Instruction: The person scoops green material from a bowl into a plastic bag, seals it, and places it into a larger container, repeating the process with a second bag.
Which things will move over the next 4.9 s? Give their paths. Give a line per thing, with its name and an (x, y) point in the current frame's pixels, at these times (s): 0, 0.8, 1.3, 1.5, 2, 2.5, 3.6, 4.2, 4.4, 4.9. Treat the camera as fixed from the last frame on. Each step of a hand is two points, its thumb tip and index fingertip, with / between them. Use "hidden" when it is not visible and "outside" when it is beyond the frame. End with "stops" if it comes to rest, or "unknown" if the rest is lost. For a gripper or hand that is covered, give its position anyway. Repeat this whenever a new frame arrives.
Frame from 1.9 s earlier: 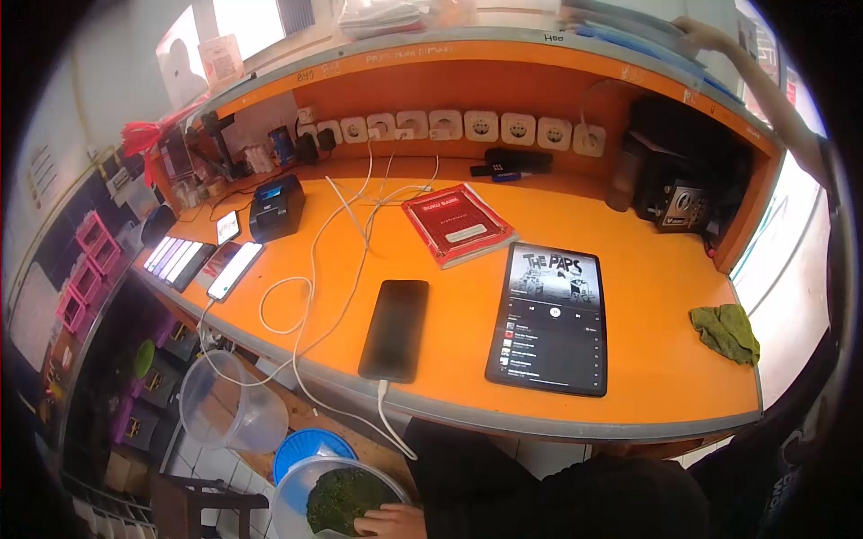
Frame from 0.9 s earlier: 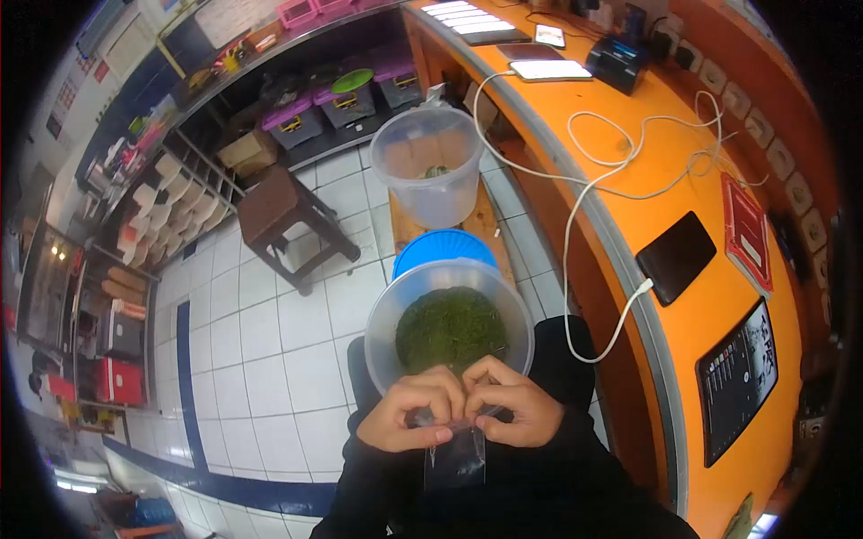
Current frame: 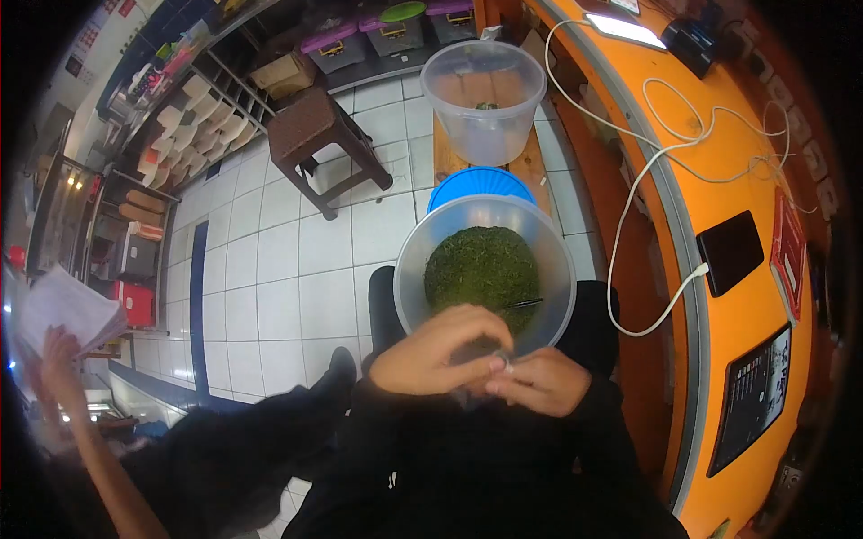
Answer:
small clear zip bag: (488, 375) (481, 377) (441, 341) (418, 349) (406, 362) (409, 366) (406, 351) (448, 285) (456, 282) (435, 283)
black spoon: (520, 303) (520, 303) (520, 303) (490, 309) (488, 305) (501, 267) (480, 295) (487, 266) (467, 283) (536, 260)
left hand: (495, 373)/(502, 346) (491, 387)/(494, 350) (454, 351)/(437, 332) (435, 357)/(421, 339) (409, 366)/(399, 351) (413, 371)/(403, 356) (416, 358)/(399, 342) (458, 305)/(425, 277) (473, 300)/(444, 270) (457, 298)/(438, 273)
right hand: (492, 388)/(474, 387) (467, 394)/(468, 376) (508, 313)/(511, 301) (517, 297)/(519, 287) (520, 308)/(514, 295) (529, 270)/(526, 262) (509, 281)/(504, 275) (529, 260)/(519, 249) (496, 291)/(481, 274) (567, 269)/(566, 254)

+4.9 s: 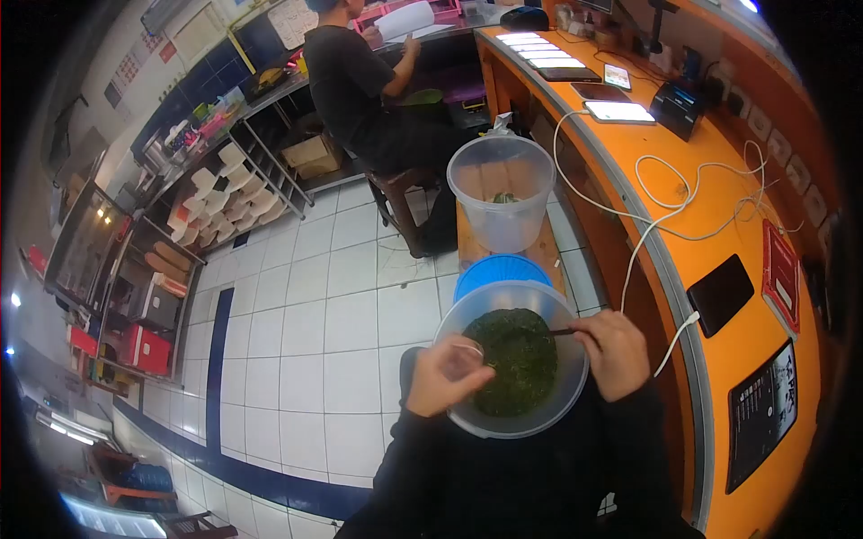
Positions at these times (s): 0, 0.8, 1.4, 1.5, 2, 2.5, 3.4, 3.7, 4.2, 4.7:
small clear zip bag: (464, 360) (504, 370) (501, 378) (505, 379) (496, 387) (421, 342) (502, 205) stops
black spoon: (553, 333) hidden hidden hidden hidden (519, 381) (519, 381) (519, 381) (519, 381) hidden
left hand: (488, 367)/(471, 348) (503, 362)/(502, 345) (494, 362)/(493, 358) (501, 366)/(502, 360) (498, 369)/(499, 363) (419, 305)/(420, 308) (449, 289)/(447, 289) (483, 293)/(474, 289) (490, 296)/(485, 295) (494, 302)/(484, 303)
right hand: (578, 336)/(577, 323) (533, 360)/(535, 351) (521, 370)/(525, 355) (518, 371)/(524, 357) (516, 374)/(522, 365) (559, 368)/(564, 362) (577, 369)/(580, 369) (552, 319)/(554, 314) (542, 311)/(547, 300) (546, 311)/(548, 303)

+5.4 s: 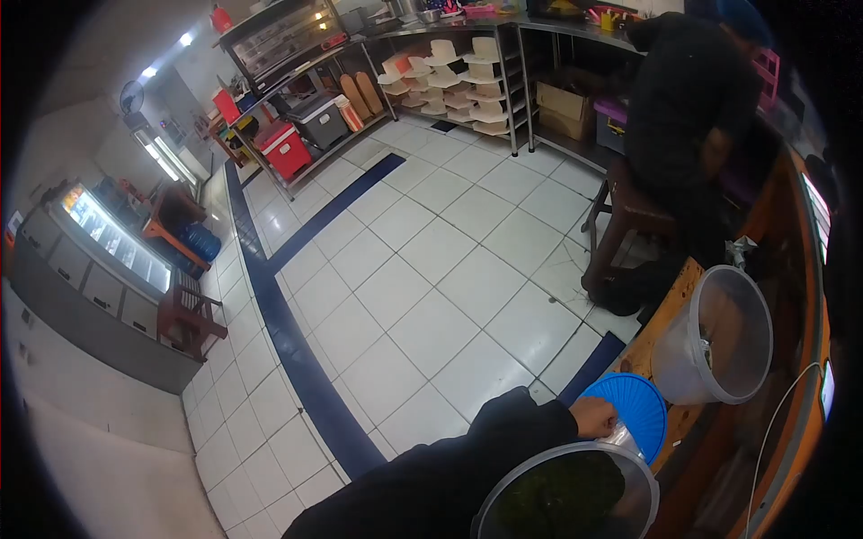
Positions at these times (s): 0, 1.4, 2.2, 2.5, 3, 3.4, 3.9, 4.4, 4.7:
small clear zip bag: (620, 437) outside outside outside outside outside outside outside outside
left hand: (609, 429)/(604, 424) outside outside outside outside outside outside outside outside
right hand: (628, 470)/(632, 465) outside outside outside outside outside outside outside outside

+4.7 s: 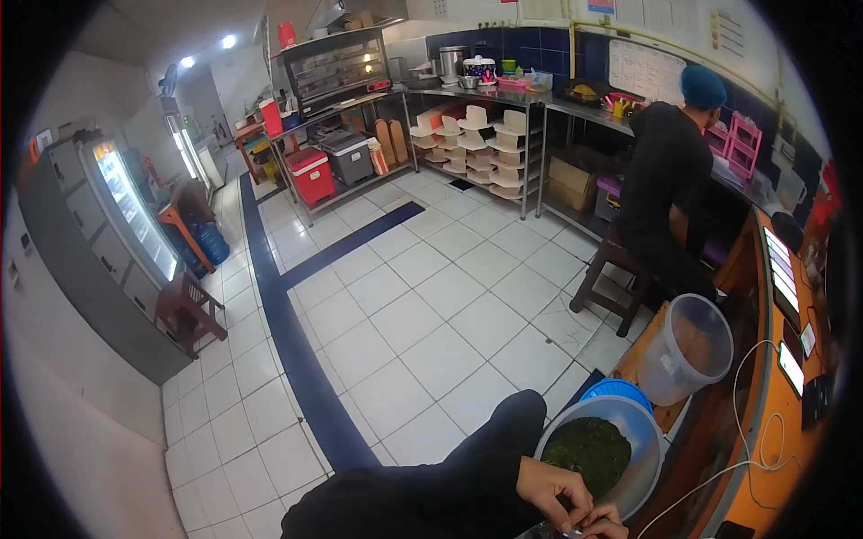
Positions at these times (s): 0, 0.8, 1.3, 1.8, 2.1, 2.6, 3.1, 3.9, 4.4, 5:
small clear zip bag: (561, 531) (556, 538) (556, 503) (602, 499) (585, 493) hidden hidden (519, 442) (517, 435) (522, 443)
black spoon: hidden (588, 484) (588, 484) hidden hidden hidden hidden (568, 473) hidden hidden
left hand: (566, 529)/(553, 523) (560, 520)/(577, 511) (570, 494)/(577, 469) (592, 519)/(619, 487) (568, 514)/(585, 488) (547, 517)/(572, 501) (554, 509)/(570, 489) (533, 466)/(535, 440) (533, 456)/(533, 433) (536, 465)/(539, 444)
right hand: (577, 536)/(578, 532) (582, 538)/(584, 525) (564, 520)/(560, 517) (602, 509)/(592, 511) (584, 509)/(573, 511) (541, 508)/(544, 501) (564, 512)/(557, 499) (586, 489)/(593, 487) (612, 470)/(610, 471) (617, 454)/(615, 455)

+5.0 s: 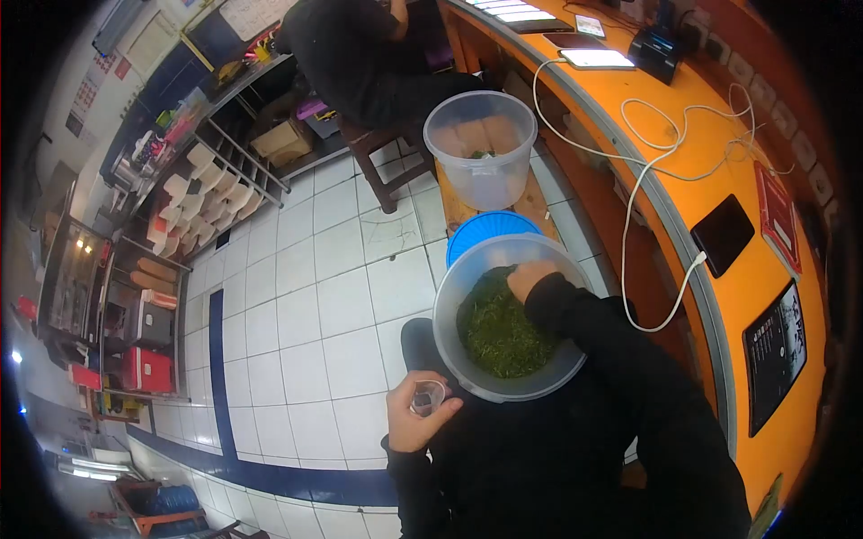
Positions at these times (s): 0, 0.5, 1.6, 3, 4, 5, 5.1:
small clear zip bag: (427, 399) (425, 391) (437, 352) (496, 339) (512, 353) (308, 279) (295, 220)
black spoon: hidden (514, 327) (523, 306) hidden hidden (541, 320) (541, 320)
left hand: (460, 398)/(441, 380) (459, 389)/(438, 373) (470, 356)/(443, 341) (531, 337)/(501, 314) (508, 334)/(506, 327) (277, 280)/(273, 279) (254, 215)/(248, 215)
right hand: (522, 287)/(523, 287) (523, 314)/(523, 310) (548, 291)/(549, 289) (525, 347)/(525, 333) (528, 336)/(531, 322) (543, 342)/(548, 337) (537, 350)/(543, 345)

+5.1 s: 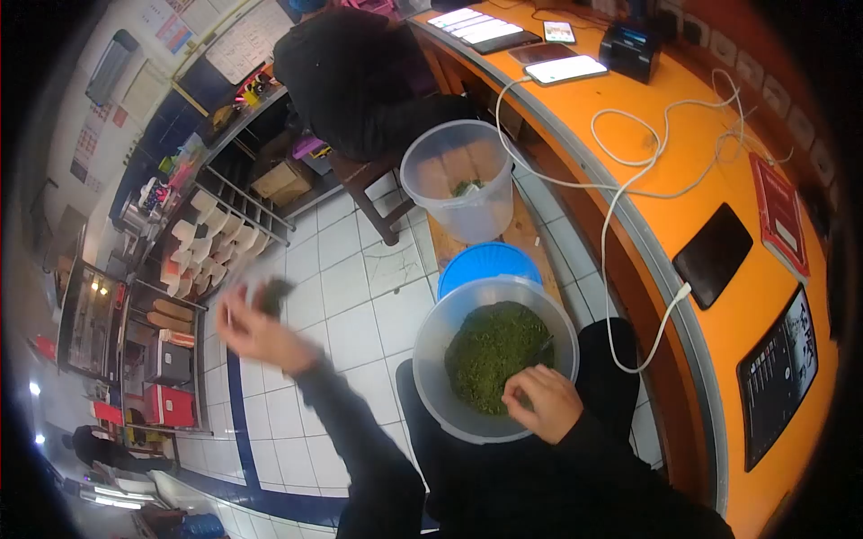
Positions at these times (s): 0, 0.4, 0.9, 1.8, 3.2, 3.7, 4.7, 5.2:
small clear zip bag: (267, 292) (468, 190) (468, 190) (468, 190) (468, 190) (468, 190) hidden hidden
small clear zip bag: hidden hidden hidden (501, 296) (500, 296) (500, 297) (365, 384) (493, 404)
left hand: (229, 293)/(227, 290) (388, 187)/(382, 190) (437, 297)/(436, 296) (474, 297)/(472, 297) (480, 299)/(471, 296) (478, 298)/(473, 299) (365, 383)/(368, 384) (524, 428)/(519, 420)
right hand: (509, 397)/(515, 392) (549, 377)/(557, 381) (550, 313)/(554, 312) (527, 298)/(530, 285) (528, 298)/(530, 285) (528, 298)/(529, 285) (582, 387)/(586, 385) (520, 438)/(523, 412)

